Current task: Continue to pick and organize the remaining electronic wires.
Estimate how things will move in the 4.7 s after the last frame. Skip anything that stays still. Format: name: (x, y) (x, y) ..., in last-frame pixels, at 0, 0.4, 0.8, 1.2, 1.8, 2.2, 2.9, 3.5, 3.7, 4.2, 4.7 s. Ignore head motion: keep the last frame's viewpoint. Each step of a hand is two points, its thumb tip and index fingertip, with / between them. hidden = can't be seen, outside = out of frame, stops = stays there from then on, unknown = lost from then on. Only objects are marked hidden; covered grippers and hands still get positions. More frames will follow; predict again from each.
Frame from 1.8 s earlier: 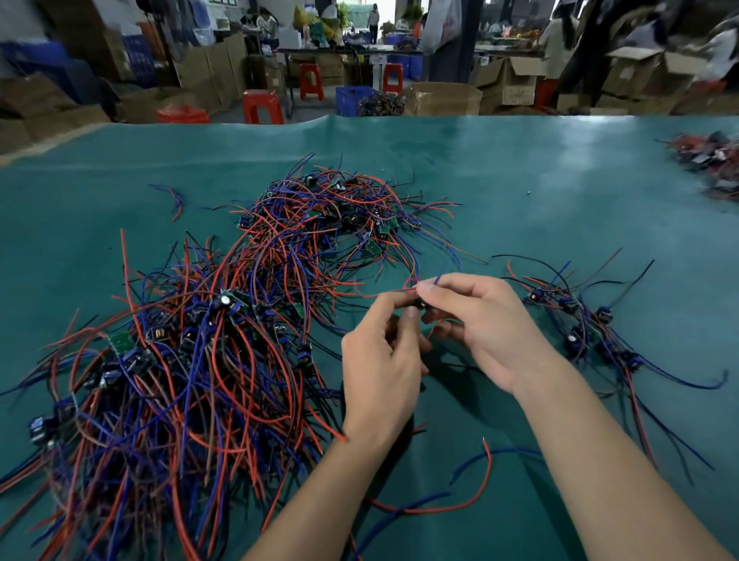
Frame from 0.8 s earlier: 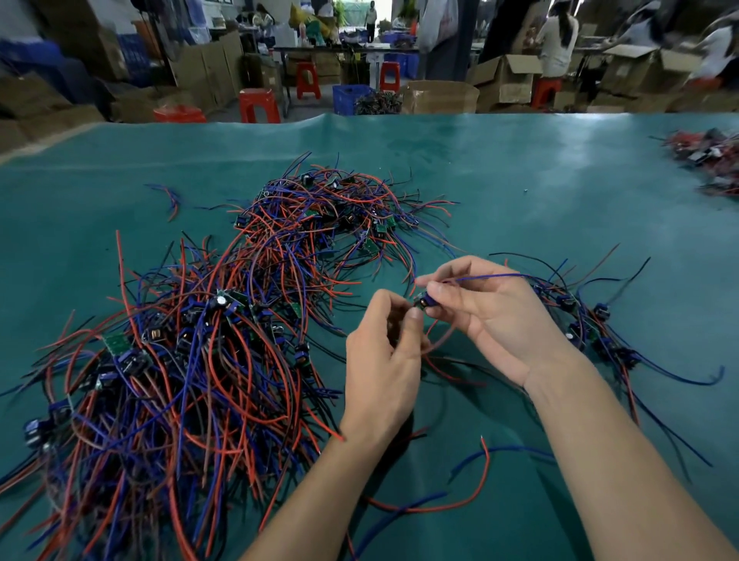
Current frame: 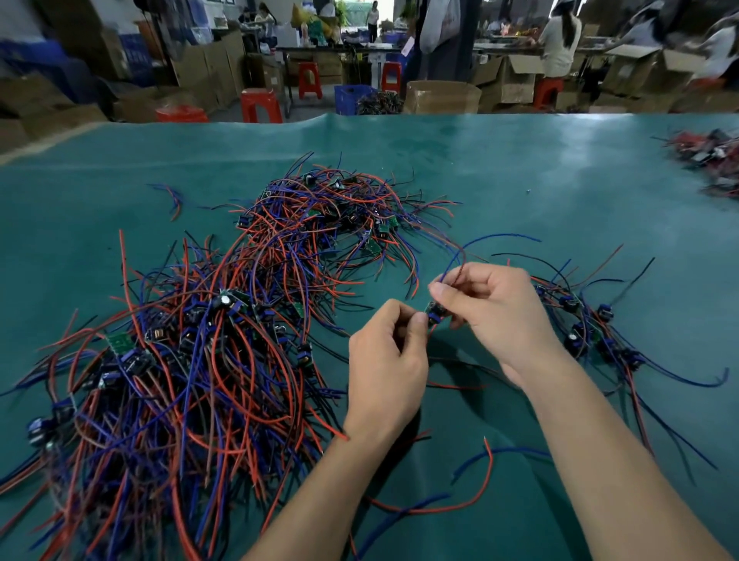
small circuit board with colored wires: (435, 312) (436, 316) (411, 289) (607, 140) hidden hidden hidden hidden hidden hidden hidden
small circuit board with colored wires: hidden hidden hidden hidden hidden (387, 247) (415, 300) (428, 300) (423, 301) (412, 296) (505, 245)
left hand: (419, 313)/(419, 335) (418, 314)/(420, 334) (397, 299)/(399, 323) (420, 314)/(413, 345) (412, 313)/(413, 324) (405, 311)/(408, 317) (416, 321)/(406, 308) (431, 313)/(430, 316) (421, 313)/(426, 328) (410, 309)/(414, 330) (437, 319)/(433, 341)
right hand: (433, 290)/(435, 293) (575, 252)/(590, 255) (404, 302)/(402, 310) (592, 142)/(574, 161) (392, 255)/(407, 238) (420, 258)/(431, 267) (408, 365)/(430, 379) (431, 290)/(426, 287) (426, 292)/(422, 291) (575, 248)/(555, 254) (492, 245)/(490, 261)

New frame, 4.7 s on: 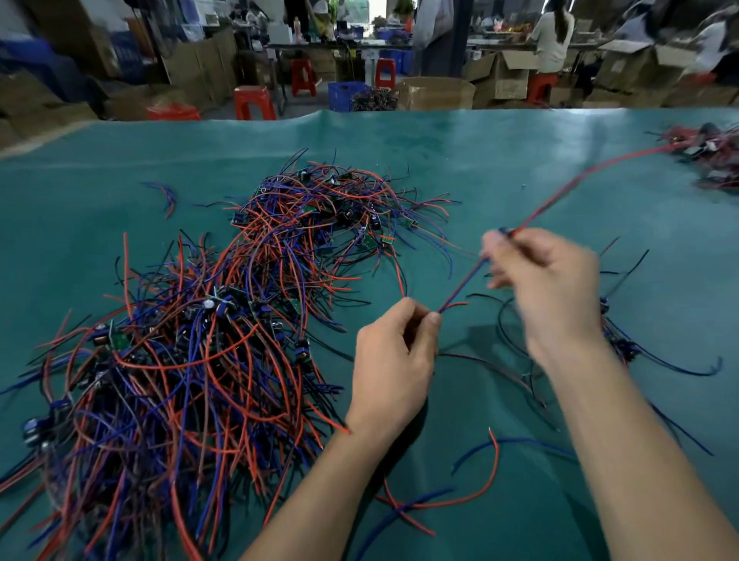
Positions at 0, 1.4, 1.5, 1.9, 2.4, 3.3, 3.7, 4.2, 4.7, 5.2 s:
small circuit board with colored wires: hidden (414, 257) (399, 293) (418, 310) (445, 306) (500, 236) (238, 147) hidden hidden hidden
small circuit board with colored wires: hidden hidden hidden hidden hidden hidden hidden hidden (473, 218) (404, 311)
left hand: (434, 314)/(430, 336) (395, 287)/(411, 318) (396, 289)/(415, 324) (423, 310)/(427, 323) (425, 314)/(439, 324) (427, 312)/(434, 336) (413, 317)/(416, 343) (411, 306)/(420, 319) (400, 303)/(410, 305) (398, 301)/(411, 308)
right hand: (488, 239)/(487, 255) (424, 293)/(429, 270) (408, 346)/(408, 315) (433, 304)/(433, 304) (445, 284)/(449, 289) (489, 239)/(487, 244) (221, 115)/(259, 161) (349, 248)/(346, 249) (478, 227)/(480, 216) (409, 334)/(388, 304)

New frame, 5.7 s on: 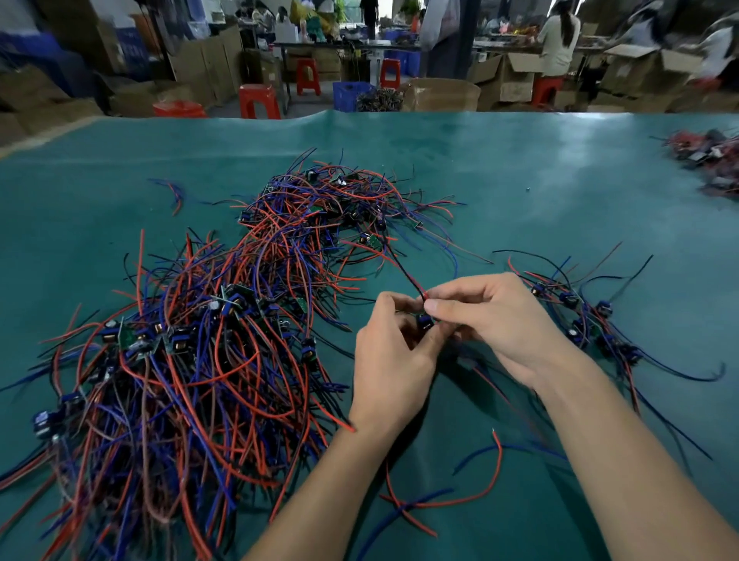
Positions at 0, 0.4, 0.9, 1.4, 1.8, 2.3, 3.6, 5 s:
small circuit board with colored wires: (424, 320) (430, 305) (428, 298) (413, 285) (472, 260) (270, 148) hidden hidden
small circuit board with colored wires: hidden hidden hidden hidden hidden hidden (437, 275) (426, 297)
left hand: (450, 318)/(423, 312) (430, 320)/(426, 311) (424, 310)/(428, 327) (411, 302)/(417, 322) (438, 314)/(439, 337) (429, 317)/(430, 345) (413, 302)/(413, 292) (424, 311)/(427, 310)
right hand: (421, 307)/(421, 300) (435, 291)/(436, 297) (435, 287)/(431, 289) (582, 248)/(558, 252) (459, 259)/(458, 262) (261, 99)/(279, 154) (439, 278)/(433, 271) (432, 285)/(428, 288)

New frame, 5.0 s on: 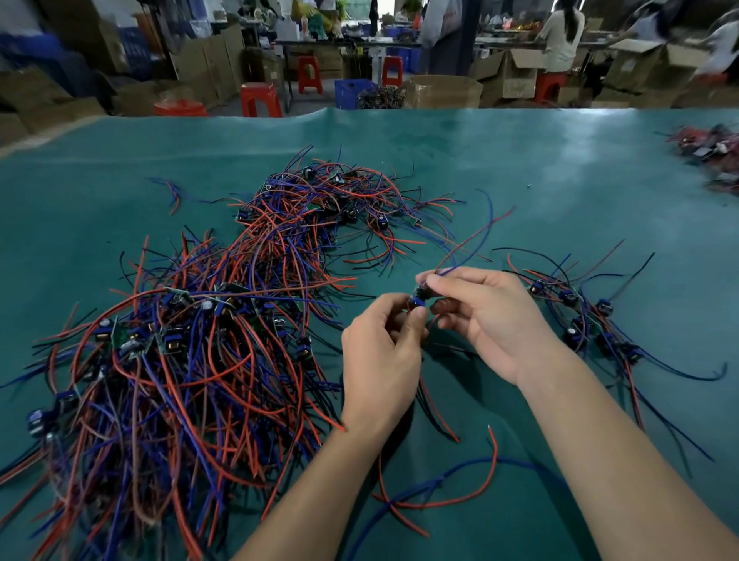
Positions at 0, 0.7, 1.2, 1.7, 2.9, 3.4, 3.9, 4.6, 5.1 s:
small circuit board with colored wires: (421, 295) (450, 314) (415, 289) (530, 217) hidden hidden hidden hidden hidden
small circuit board with colored wires: hidden hidden hidden hidden hidden hidden (389, 240) (418, 280) (423, 301)
left hand: (420, 309)/(423, 308) (435, 319)/(442, 331) (402, 301)/(415, 313) (426, 313)/(433, 327) (421, 329)/(422, 316) (427, 328)/(429, 323) (397, 301)/(400, 296) (413, 310)/(428, 324) (425, 311)/(431, 317)
right hand: (427, 283)/(423, 286) (486, 264)/(494, 244) (516, 243)/(513, 250) (518, 219)/(521, 219) (500, 255)/(493, 252) (394, 259)/(379, 253) (457, 246)/(446, 244) (430, 279)/(421, 298) (423, 294)/(413, 282)

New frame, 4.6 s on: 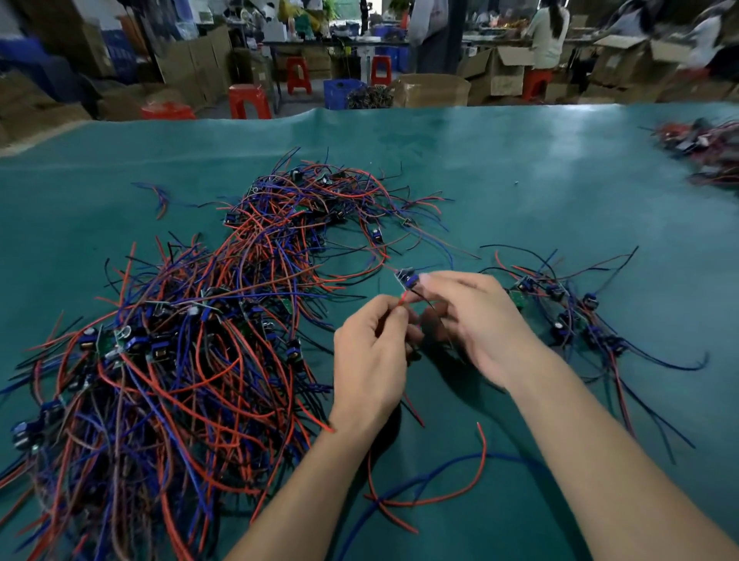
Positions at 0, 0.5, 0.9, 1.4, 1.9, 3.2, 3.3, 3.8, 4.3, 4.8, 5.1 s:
small circuit board with colored wires: (406, 279) (412, 300) (423, 295) (427, 303) (443, 316) (172, 276) hidden hidden hidden hidden hidden
small circuit board with colored wires: (376, 235) (376, 235) (376, 235) (376, 235) (376, 235) (376, 235) (376, 235) (408, 214) (417, 282) (416, 300) (426, 307)
left hand: (402, 309)/(417, 323) (413, 309)/(420, 315) (405, 310)/(422, 313) (415, 308)/(421, 327) (425, 319)/(433, 335) (400, 308)/(412, 325) (401, 310)/(413, 317) (399, 316)/(413, 316) (401, 288)/(410, 315) (403, 305)/(415, 314) (412, 314)/(421, 326)
right hand: (419, 278)/(410, 297) (411, 293)/(401, 281) (442, 280)/(443, 270) (426, 283)/(417, 289) (507, 239)/(512, 258) (223, 165)/(264, 209) (304, 203)/(327, 222) (409, 222)/(401, 222) (419, 295)/(417, 270) (418, 286)/(415, 287) (444, 264)/(447, 269)

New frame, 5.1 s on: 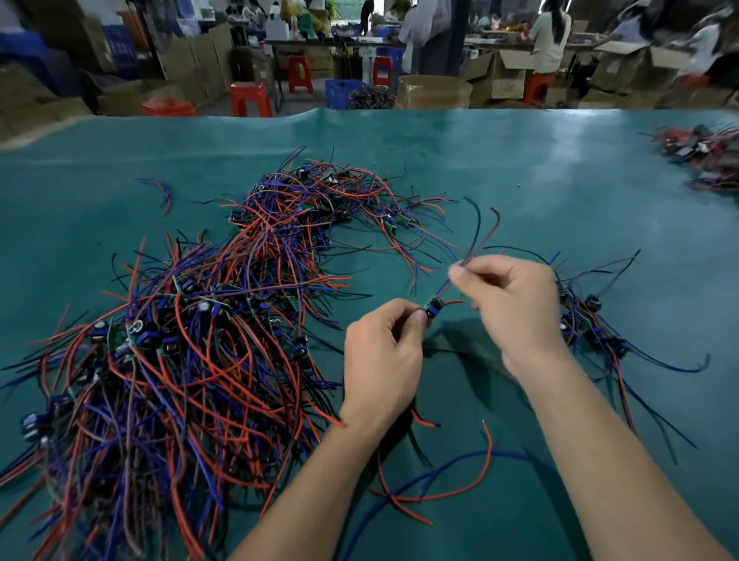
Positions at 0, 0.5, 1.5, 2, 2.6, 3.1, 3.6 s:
small circuit board with colored wires: (433, 307) (410, 288) hidden hidden hidden hidden hidden
small circuit board with colored wires: (389, 222) (389, 222) (391, 225) (391, 226) (407, 297) (425, 306) (429, 297)
left hand: (418, 313)/(426, 325) (399, 298)/(404, 313) (409, 309)/(416, 314) (406, 311)/(411, 310) (407, 305)/(410, 304) (426, 317)/(428, 304) (420, 311)/(426, 326)
right hand: (450, 264)/(453, 269) (458, 262)/(453, 290) (360, 189)/(361, 177) (430, 249)/(437, 256) (417, 340)/(420, 340) (422, 298)/(423, 298) (437, 277)/(423, 286)

